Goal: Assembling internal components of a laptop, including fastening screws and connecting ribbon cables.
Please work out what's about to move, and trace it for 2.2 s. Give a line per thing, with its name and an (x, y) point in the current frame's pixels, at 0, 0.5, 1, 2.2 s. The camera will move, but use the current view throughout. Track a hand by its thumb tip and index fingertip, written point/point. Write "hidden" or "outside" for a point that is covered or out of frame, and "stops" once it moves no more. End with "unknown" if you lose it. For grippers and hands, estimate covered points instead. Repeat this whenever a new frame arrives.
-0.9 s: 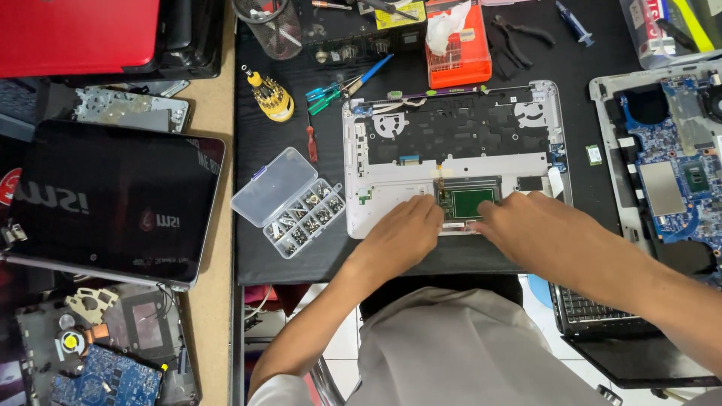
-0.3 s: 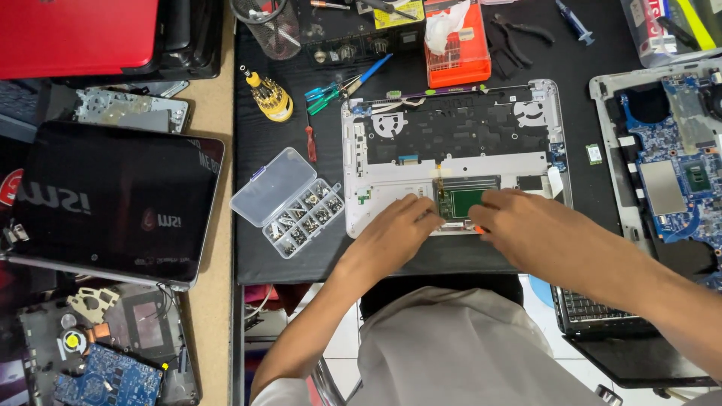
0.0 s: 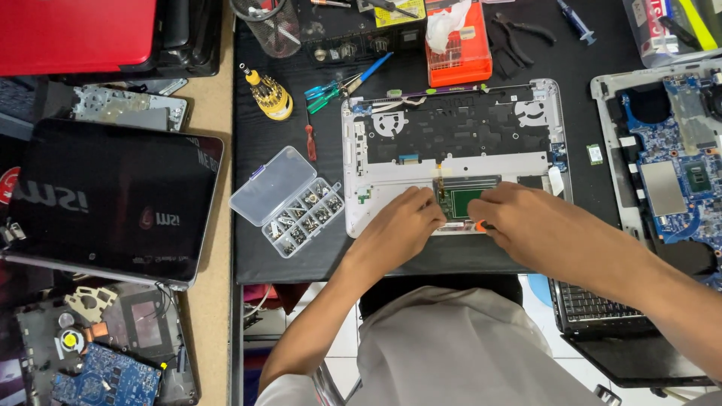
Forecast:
orange-handled screwdriver: (484, 227) (498, 227) (526, 233) (516, 239)
left hand: (433, 216)/(432, 231) (439, 217)/(439, 229) (446, 222)/(447, 224) (467, 231)/(465, 221)
right hand: (497, 226)/(490, 233) (504, 232)/(498, 231) (515, 240)/(517, 228) (516, 234)/(516, 233)

